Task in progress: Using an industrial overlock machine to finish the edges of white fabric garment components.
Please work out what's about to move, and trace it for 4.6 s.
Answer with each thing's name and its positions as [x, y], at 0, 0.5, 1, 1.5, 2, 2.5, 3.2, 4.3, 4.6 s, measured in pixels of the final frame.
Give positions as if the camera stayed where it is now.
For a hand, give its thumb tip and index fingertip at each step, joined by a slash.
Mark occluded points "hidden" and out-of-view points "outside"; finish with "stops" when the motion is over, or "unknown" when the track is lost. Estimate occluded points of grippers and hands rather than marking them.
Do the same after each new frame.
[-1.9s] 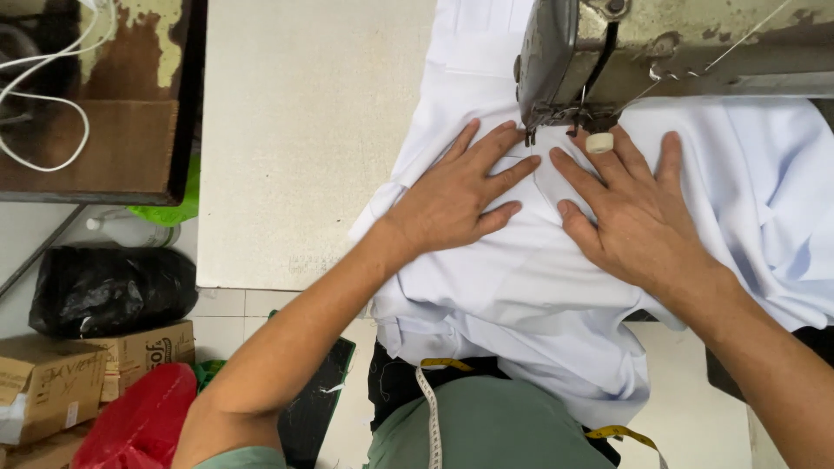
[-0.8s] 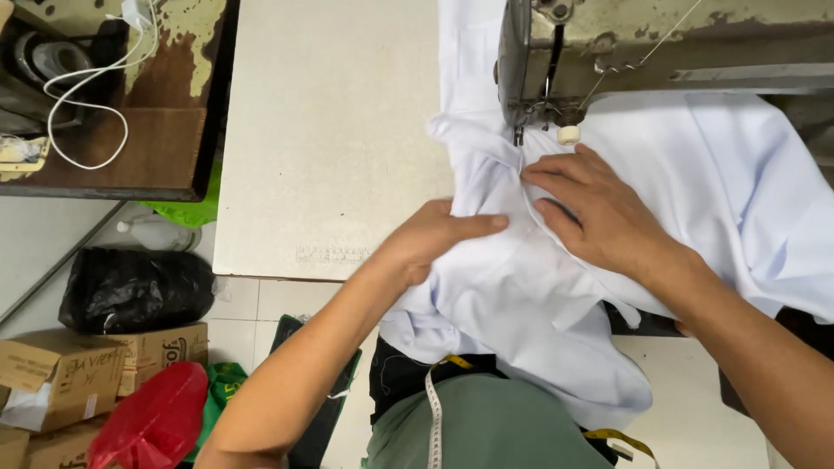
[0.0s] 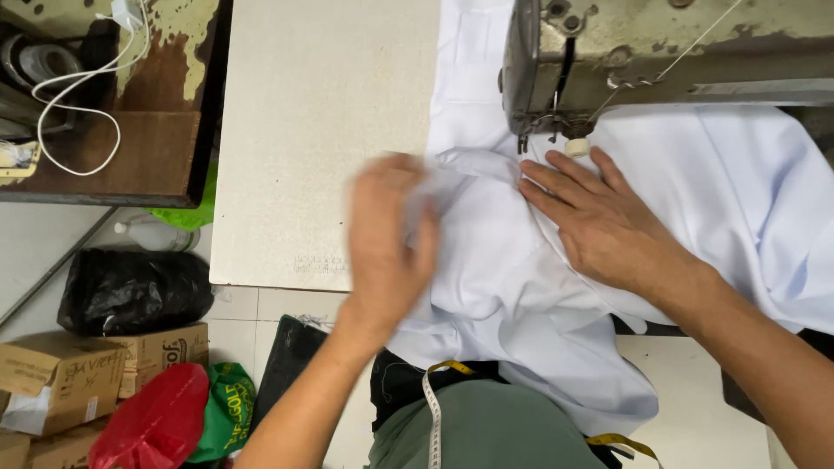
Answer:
white fabric garment: [554, 234] [546, 228] [542, 234] [541, 227] [540, 224] [540, 219] [538, 216] [556, 232] [549, 227]
left hand: [431, 209]/[427, 180] [505, 231]/[504, 181] [495, 195]/[511, 168] [503, 217]/[510, 175] [505, 206]/[510, 161] [503, 199]/[512, 153] [497, 183]/[512, 141] [528, 244]/[534, 195] [522, 244]/[532, 194]
right hand: [563, 218]/[520, 188] [572, 218]/[531, 183] [567, 217]/[519, 182] [576, 218]/[533, 184] [577, 208]/[534, 173] [576, 205]/[535, 164] [571, 198]/[537, 154] [571, 217]/[535, 188] [575, 217]/[535, 191]

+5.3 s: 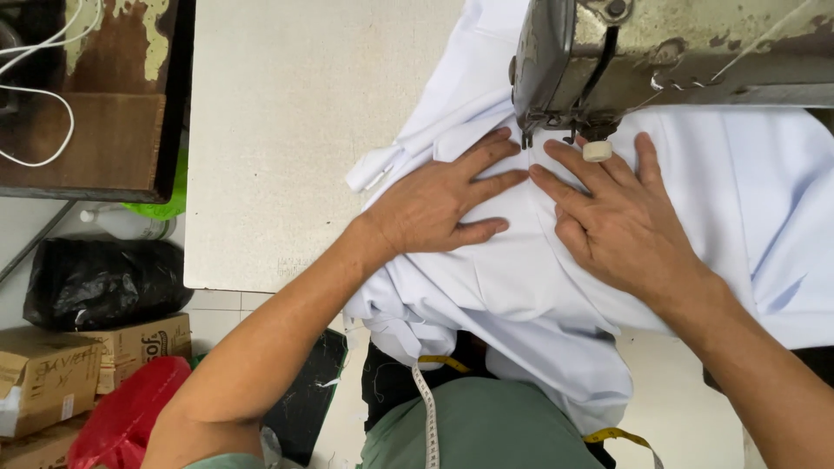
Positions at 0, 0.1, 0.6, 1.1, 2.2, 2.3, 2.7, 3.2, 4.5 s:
white fabric garment: [541, 221] [542, 222] [537, 234] [538, 221] [474, 213] [478, 205] [475, 194] [477, 189] [468, 187]
left hand: [508, 226]/[524, 171] [507, 223]/[517, 165] [494, 212]/[491, 149] [383, 318]/[386, 307] [532, 251]/[522, 187] [534, 250]/[517, 182] [531, 234]/[514, 159] [527, 212]/[516, 133] [537, 234]/[509, 147]
right hand: [566, 208]/[537, 171] [567, 205]/[537, 168] [569, 210]/[542, 169] [564, 232]/[537, 193] [561, 238]/[544, 196] [561, 235]/[545, 194] [556, 220]/[544, 179] [557, 203]/[547, 157] [555, 230]/[563, 168]

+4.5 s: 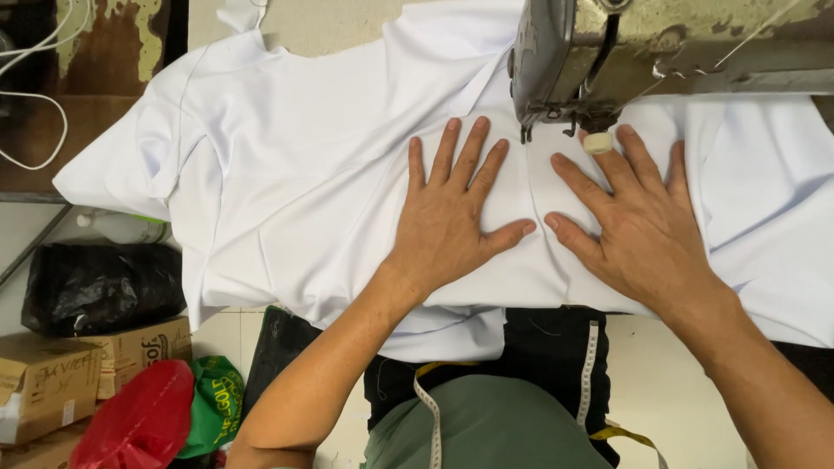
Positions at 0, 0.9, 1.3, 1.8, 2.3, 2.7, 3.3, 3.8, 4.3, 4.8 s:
white fabric garment: [463, 180] [451, 181] [440, 168] [428, 158] [421, 160] [408, 150] [397, 138] [379, 132] [370, 119] [361, 115]
left hand: [533, 226]/[503, 139] [529, 247]/[504, 165] [513, 240]/[505, 153] [501, 220]/[510, 139] [530, 204]/[504, 130] [517, 215]/[511, 125] [508, 186]/[521, 97] [509, 167]/[527, 78] [514, 146]/[530, 57] [511, 130]/[531, 39]
right hand: [551, 222]/[558, 159] [560, 229]/[566, 169] [564, 217]/[564, 157] [562, 202]/[558, 139] [551, 202]/[584, 137] [550, 201]/[577, 132] [550, 186]/[581, 134] [548, 165]/[588, 157] [545, 142]/[595, 154] [544, 125]/[616, 132]

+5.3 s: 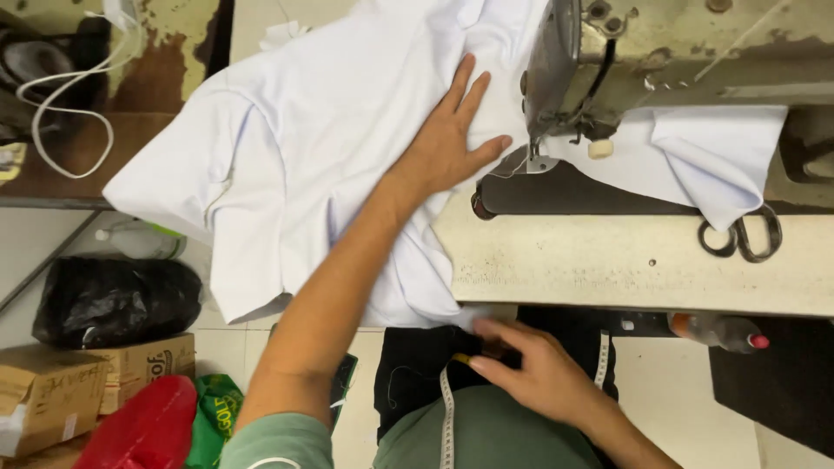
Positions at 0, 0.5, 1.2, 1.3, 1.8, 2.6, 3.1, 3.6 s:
white fabric garment: [378, 150] [385, 175] [479, 224] [485, 220] [442, 215] [472, 222] [481, 220] [485, 222]
left hand: [511, 140]/[484, 71] [464, 104]/[450, 96] [509, 208]/[520, 161] [496, 212]/[494, 152] [509, 218]/[520, 163] [526, 205]/[510, 140] [528, 198]/[506, 135] [530, 196]/[507, 130]
right hand: [475, 360]/[476, 323] [406, 323]/[417, 293] [827, 188]/[806, 173] [833, 177]/[812, 161] [529, 245]/[569, 202] [523, 237]/[549, 175] [524, 230]/[547, 164] [532, 226]/[554, 160]

